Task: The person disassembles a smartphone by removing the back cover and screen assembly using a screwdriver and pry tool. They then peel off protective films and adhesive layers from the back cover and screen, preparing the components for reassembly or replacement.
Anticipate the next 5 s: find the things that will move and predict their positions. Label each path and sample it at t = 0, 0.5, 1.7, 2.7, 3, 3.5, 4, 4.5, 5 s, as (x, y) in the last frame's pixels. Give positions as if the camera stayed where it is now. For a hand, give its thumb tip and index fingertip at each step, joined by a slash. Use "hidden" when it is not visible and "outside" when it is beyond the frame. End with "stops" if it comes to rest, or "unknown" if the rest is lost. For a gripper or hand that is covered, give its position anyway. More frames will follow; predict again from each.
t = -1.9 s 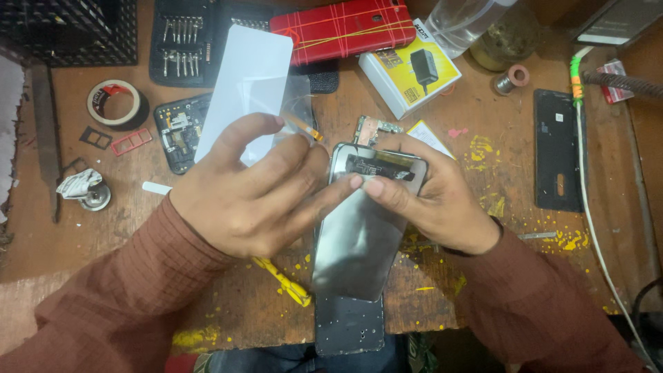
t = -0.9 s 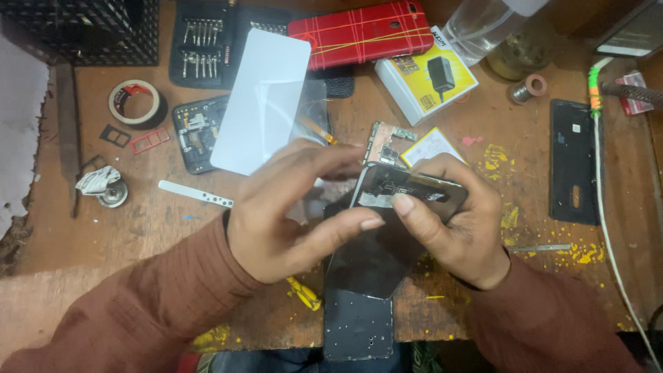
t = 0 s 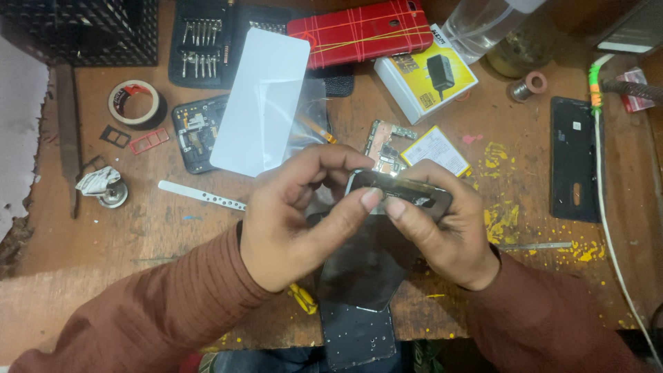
phone screen assembly: (377, 238) (380, 243) (374, 247) (370, 258) (372, 249) (384, 260) (403, 281) stops
left hand: (364, 202)/(367, 170) (363, 198)/(361, 175) (351, 207)/(371, 153) (359, 223)/(372, 173) (354, 217)/(369, 164) (363, 234)/(367, 181) (376, 266)/(380, 234) (385, 271)/(390, 252) (379, 267)/(384, 242)
right hand: (395, 206)/(396, 202) (386, 210)/(382, 200) (402, 196)/(392, 172) (412, 182)/(390, 183) (423, 183)/(387, 172) (433, 207)/(414, 190) (444, 253)/(422, 231) (456, 264)/(424, 244) (452, 257)/(419, 240)

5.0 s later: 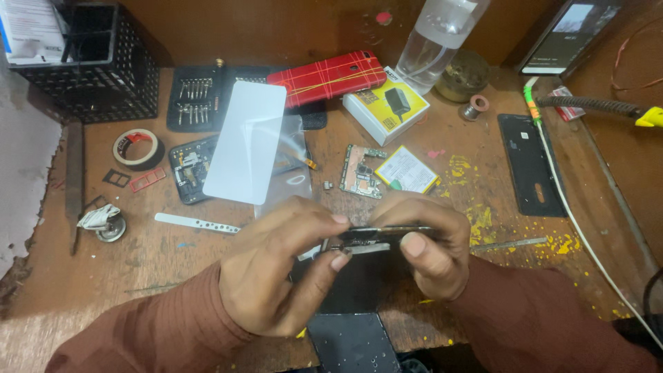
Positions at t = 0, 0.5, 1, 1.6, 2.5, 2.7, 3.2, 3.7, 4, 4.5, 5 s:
phone screen assembly: (367, 267) (371, 270) (383, 275) (333, 225) (371, 167) (383, 166) (374, 173) (372, 171) (380, 161) (389, 149) (386, 155)
left hand: (342, 252)/(335, 220) (340, 255)/(343, 236) (349, 267)/(358, 253) (298, 191)/(279, 138) (314, 219)/(316, 193) (313, 218)/(315, 191) (334, 263)/(327, 205) (329, 233)/(325, 204) (310, 197)/(295, 166) (277, 179)/(228, 135) (253, 145)/(209, 83)
right hand: (406, 240)/(383, 236) (426, 246)/(382, 243) (439, 248)/(395, 251) (355, 213)/(343, 197) (393, 156)/(371, 128) (397, 190)/(369, 127) (421, 177)/(352, 125) (424, 164)/(348, 132) (435, 153)/(363, 127) (452, 135)/(384, 119) (450, 140)/(383, 118)

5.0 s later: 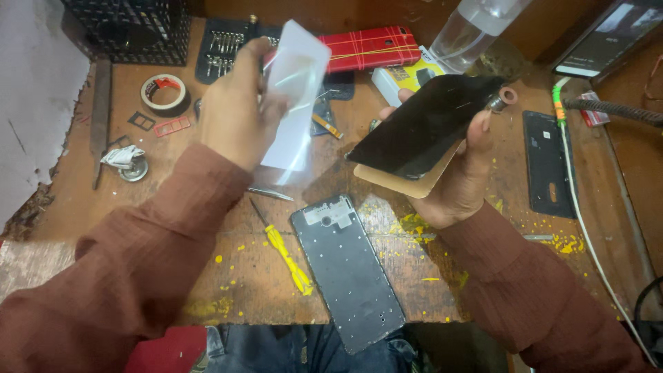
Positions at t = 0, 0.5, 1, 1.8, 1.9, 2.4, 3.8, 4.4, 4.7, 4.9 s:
phone screen assembly: (425, 128) (471, 113) (446, 118) (418, 132) (417, 136) (414, 136) (403, 152) (447, 124) (428, 114) (428, 126)
white sheet with clear plastic film: (292, 104) (320, 190) (273, 180) (63, 40) (57, 52) (63, 51) hidden (75, 81) stops
left hand: (290, 105)/(262, 37) (322, 159)/(346, 120) (281, 113)/(293, 103) outside outside (31, 0)/outside (154, 60)/(95, 14) (364, 184)/(360, 160) (352, 165)/(363, 169) (357, 187)/(361, 196)
right hand: (492, 118)/(426, 93) (538, 111)/(448, 91) (524, 116)/(449, 86) (488, 127)/(388, 97) (480, 135)/(395, 86) (481, 125)/(382, 101) (458, 161)/(373, 102) (470, 151)/(438, 92) (444, 129)/(450, 101) (446, 133)/(441, 107)

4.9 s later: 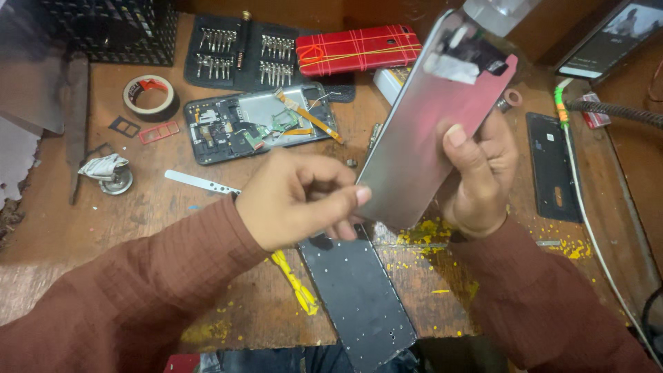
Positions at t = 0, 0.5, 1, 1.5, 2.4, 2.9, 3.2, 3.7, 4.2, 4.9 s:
phone screen assembly: (435, 124) (423, 137) (413, 162) (408, 167) (403, 192) (397, 192) (401, 189) (399, 188) (395, 190) (375, 209)
left hand: (357, 191)/(361, 200) (359, 193)/(362, 207) (368, 197)/(356, 204) (364, 195)/(338, 219) (368, 200)/(358, 216) (362, 195)/(350, 213) (365, 192)/(353, 207) (364, 192)/(350, 208) (362, 191)/(338, 209) (352, 165)/(349, 158)
right hand: (454, 133)/(448, 103) (437, 160)/(415, 134) (410, 186)/(410, 195) (420, 185)/(407, 175) (442, 169)/(435, 190) (436, 171)/(423, 179) (443, 172)/(424, 174) (441, 173)/(426, 181) (436, 170)/(426, 191) (410, 177)/(386, 172)

